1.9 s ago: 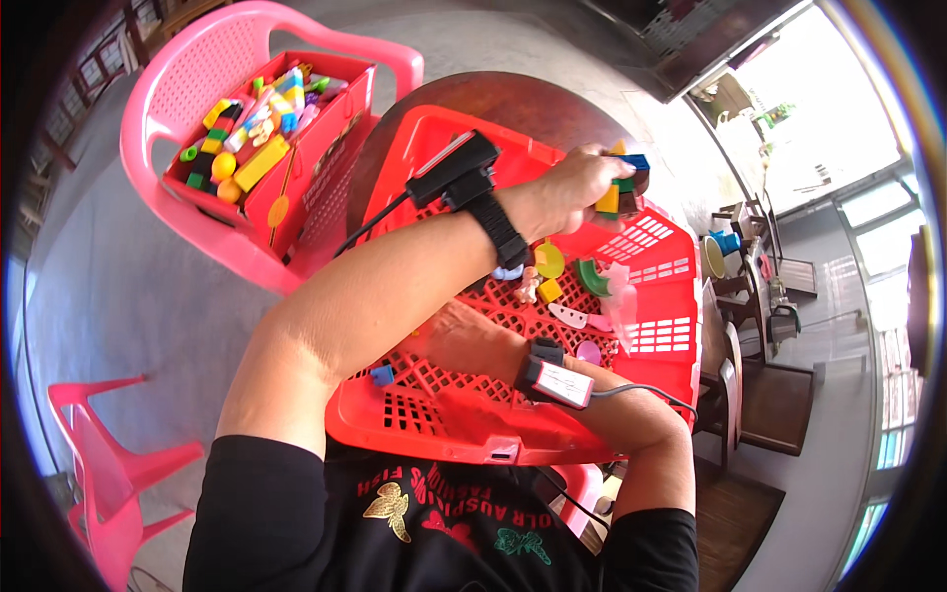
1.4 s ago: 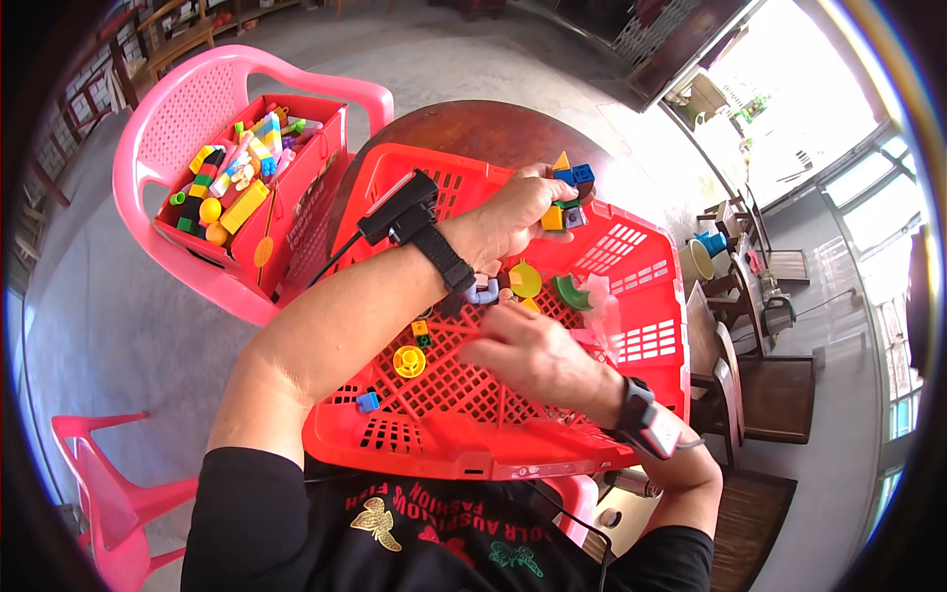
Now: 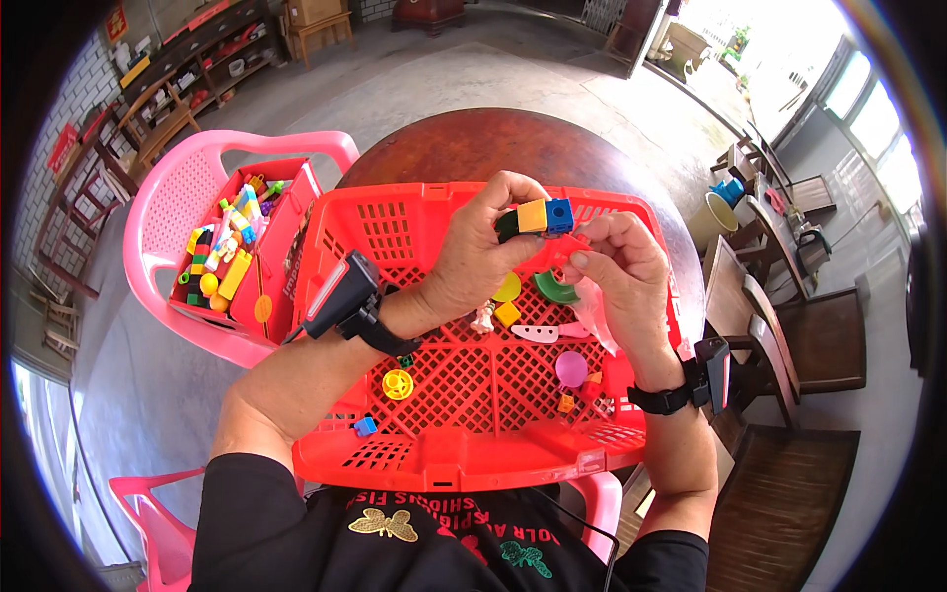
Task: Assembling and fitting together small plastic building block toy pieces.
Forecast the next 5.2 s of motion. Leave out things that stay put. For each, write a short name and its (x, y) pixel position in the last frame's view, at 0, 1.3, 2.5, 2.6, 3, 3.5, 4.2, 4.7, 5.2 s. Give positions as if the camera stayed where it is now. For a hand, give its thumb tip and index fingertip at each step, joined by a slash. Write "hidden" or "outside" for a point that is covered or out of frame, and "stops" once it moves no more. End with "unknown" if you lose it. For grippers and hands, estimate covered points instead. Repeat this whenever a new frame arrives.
multicolored building block assembly: (536, 219) (540, 243) (544, 239) stops
small red block: (580, 243) (598, 227) (581, 230) (585, 230) (577, 234) (581, 239) (575, 232) (579, 242) (574, 240)
left hand: (542, 240)/(542, 203) (535, 216)/(557, 207) (539, 227)/(560, 212) (540, 227)/(562, 212) (538, 223)/(559, 216) (536, 232)/(556, 198) (535, 227)/(561, 213) (545, 227)/(561, 210) (546, 223)/(557, 202)
right hand: (576, 254)/(585, 237) (598, 238)/(593, 216) (591, 236)/(590, 219) (597, 235)/(600, 222) (586, 245)/(585, 237) (586, 252)/(581, 234) (576, 250)/(578, 235) (582, 253)/(588, 239) (571, 252)/(583, 240)

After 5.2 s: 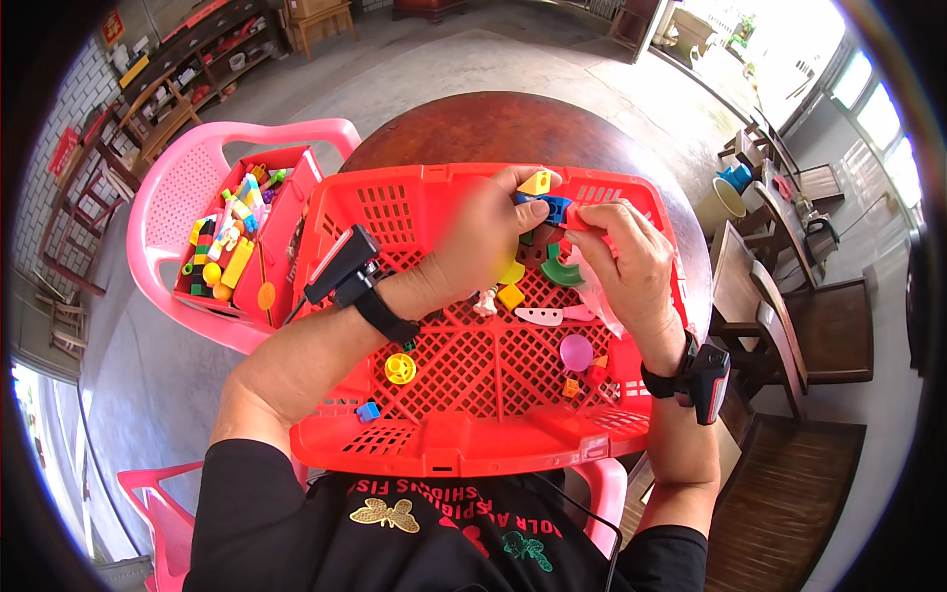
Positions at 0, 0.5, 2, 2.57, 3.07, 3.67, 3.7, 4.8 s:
multicolored building block assembly: (545, 210) (542, 219) (525, 260) (538, 221) (521, 191) (536, 200) (536, 200) (521, 194)
small red block: (576, 218) (577, 221) (559, 254) (579, 222) (550, 244) (542, 243) (542, 243) (541, 232)
left hand: (546, 201)/(558, 181) (547, 202)/(563, 190) (541, 222)/(562, 245) (550, 193)/(568, 192) (519, 163)/(534, 160) (544, 193)/(548, 166) (544, 194)/(546, 165) (524, 184)/(533, 175)
right hand: (572, 231)/(585, 218) (572, 234)/(593, 231) (569, 266)/(572, 254) (576, 224)/(576, 248) (556, 240)/(553, 261) (548, 238)/(550, 267) (549, 238)/(550, 267) (546, 254)/(558, 230)

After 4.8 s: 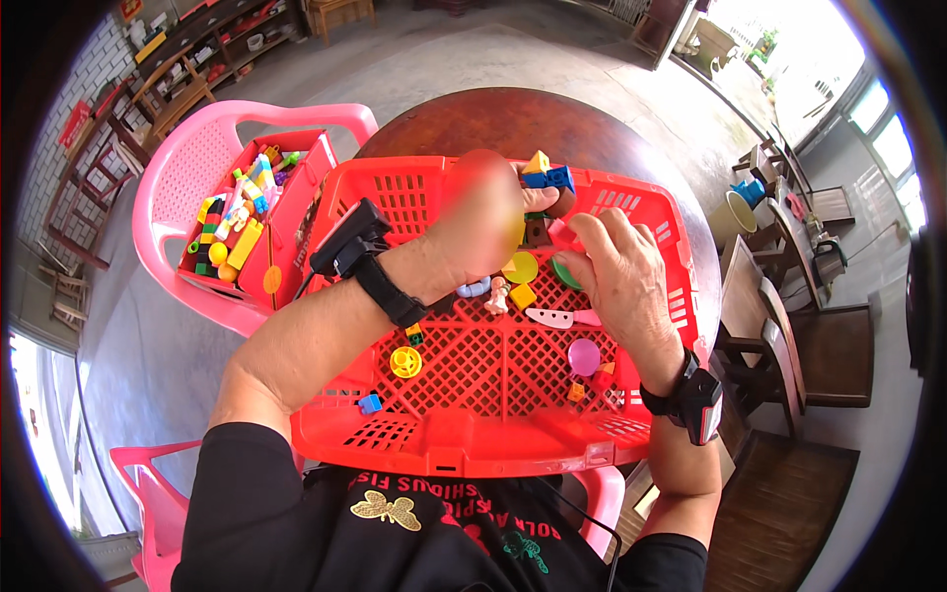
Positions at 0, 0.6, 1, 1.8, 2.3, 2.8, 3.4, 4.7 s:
multicolored building block assembly: (543, 192) (552, 193) (543, 196) (556, 202) (557, 210) (542, 208) (530, 186) (523, 187)
small red block: (561, 232) (564, 233) (562, 231) (571, 234) (567, 233) (563, 233) (564, 196) hidden
left hand: (547, 182)/(556, 174) (565, 201)/(562, 170) (545, 181)/(555, 172) (568, 215)/(564, 180) (552, 207)/(553, 183) (524, 167)/(546, 174) (549, 174)/(544, 161) (540, 160)/(543, 157)
right hand: (565, 255)/(578, 232) (560, 250)/(583, 254) (562, 247)/(583, 239) (567, 245)/(587, 255) (568, 239)/(574, 248) (638, 194)/(619, 222) (582, 271)/(584, 261) (531, 313)/(518, 294)

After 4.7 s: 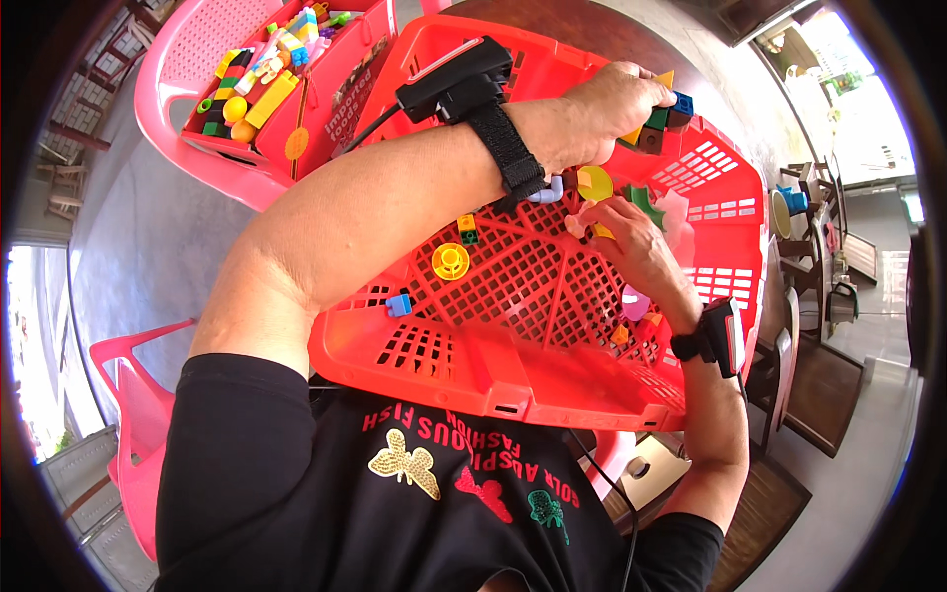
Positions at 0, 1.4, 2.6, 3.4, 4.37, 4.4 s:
multicolored building block assembly: (660, 114) (649, 103) (548, 188) stops
small brown block: hidden hidden (644, 141) (676, 141) (647, 132) (650, 134)
left hand: (671, 93)/(671, 91) (653, 82)/(662, 82) (656, 173)/(638, 159) (691, 164)/(663, 162) (657, 158)/(638, 129) (658, 158)/(639, 130)
right hand: (598, 243)/(591, 218) (565, 205)/(580, 193) (654, 152)/(655, 146) (686, 143)/(678, 165) (666, 136)/(653, 159) (664, 136)/(652, 157)

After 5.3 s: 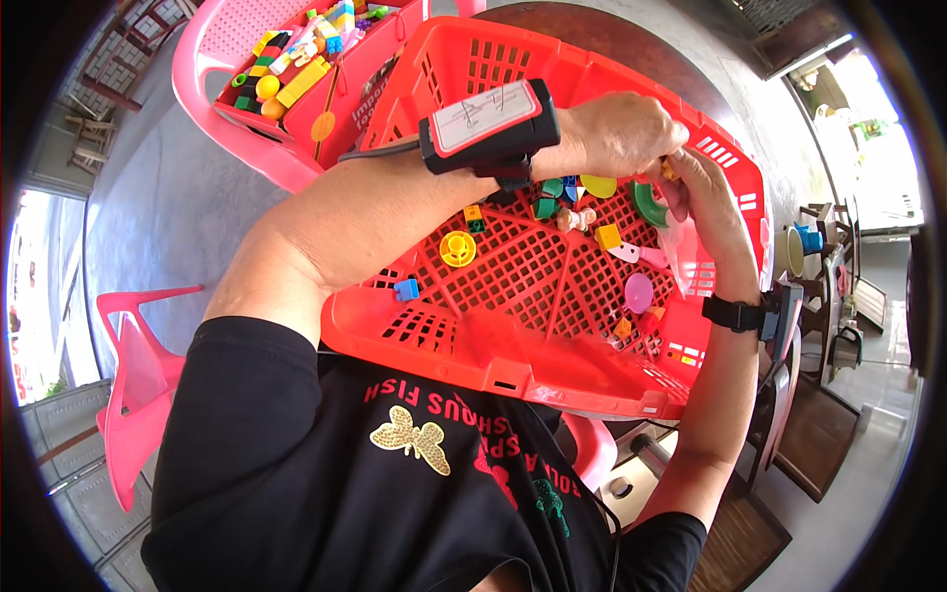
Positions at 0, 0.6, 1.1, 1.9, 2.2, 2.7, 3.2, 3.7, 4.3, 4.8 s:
multicolored building block assembly: (556, 194) (556, 194) (556, 194) (556, 194) (556, 194) (543, 203) (700, 122) (703, 126) (704, 107) (712, 122)
yellow wedge block: (669, 169) (684, 149) (708, 164) (719, 144) (676, 151) (680, 147) (739, 149) (723, 143) stops
small brown block: (666, 147) (670, 145) (700, 142) hidden hidden hidden hidden hidden hidden hidden
left hand: (662, 171)/(661, 149) (683, 184)/(665, 147) (707, 167)/(703, 130) (697, 121)/(684, 110) (520, 144)/(522, 140) (541, 215)/(560, 179) (679, 126)/(686, 108) (698, 102)/(713, 128) (690, 76)/(708, 105) (709, 100)/(716, 113)
right hand: (675, 143)/(660, 179) (681, 155)/(680, 165) (717, 137)/(687, 162) (738, 130)/(711, 151) (685, 148)/(675, 154) (691, 138)/(672, 142) (755, 141)/(733, 143) (743, 134)/(725, 131) (749, 148)/(739, 141) (726, 142)/(734, 143)

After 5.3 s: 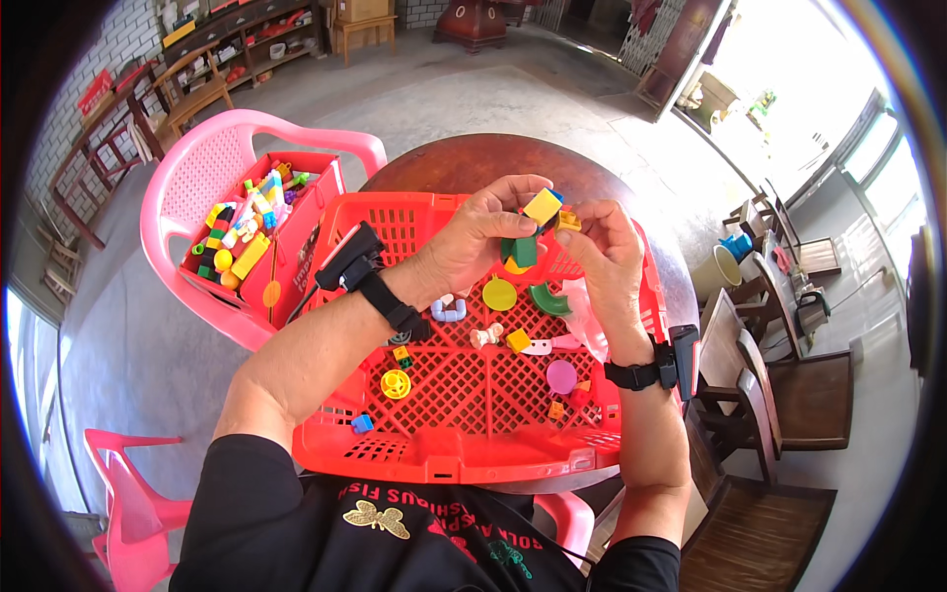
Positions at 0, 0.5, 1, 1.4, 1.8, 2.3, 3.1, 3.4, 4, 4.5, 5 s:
multicolored building block assembly: (530, 229) (529, 228) (527, 228) (527, 227) (532, 220) (533, 217) (539, 216) (544, 211) (539, 206) (541, 205) (516, 234)
left hand: (533, 219)/(549, 183) (527, 209)/(540, 191) (528, 201)/(548, 212) (547, 235)/(553, 220) (547, 238)/(550, 207) (551, 235)/(543, 200) (546, 233)/(552, 205) (549, 231)/(551, 200) (546, 227)/(547, 198) (540, 216)/(548, 200) (518, 187)/(542, 207)
right hand: (560, 235)/(575, 219) (553, 237)/(568, 217) (560, 246)/(567, 224) (552, 240)/(562, 222) (553, 244)/(566, 231) (546, 239)/(565, 233) (560, 242)/(579, 241) (562, 240)/(583, 240) (554, 231)/(570, 240) (557, 224)/(562, 250) (552, 235)/(566, 201)

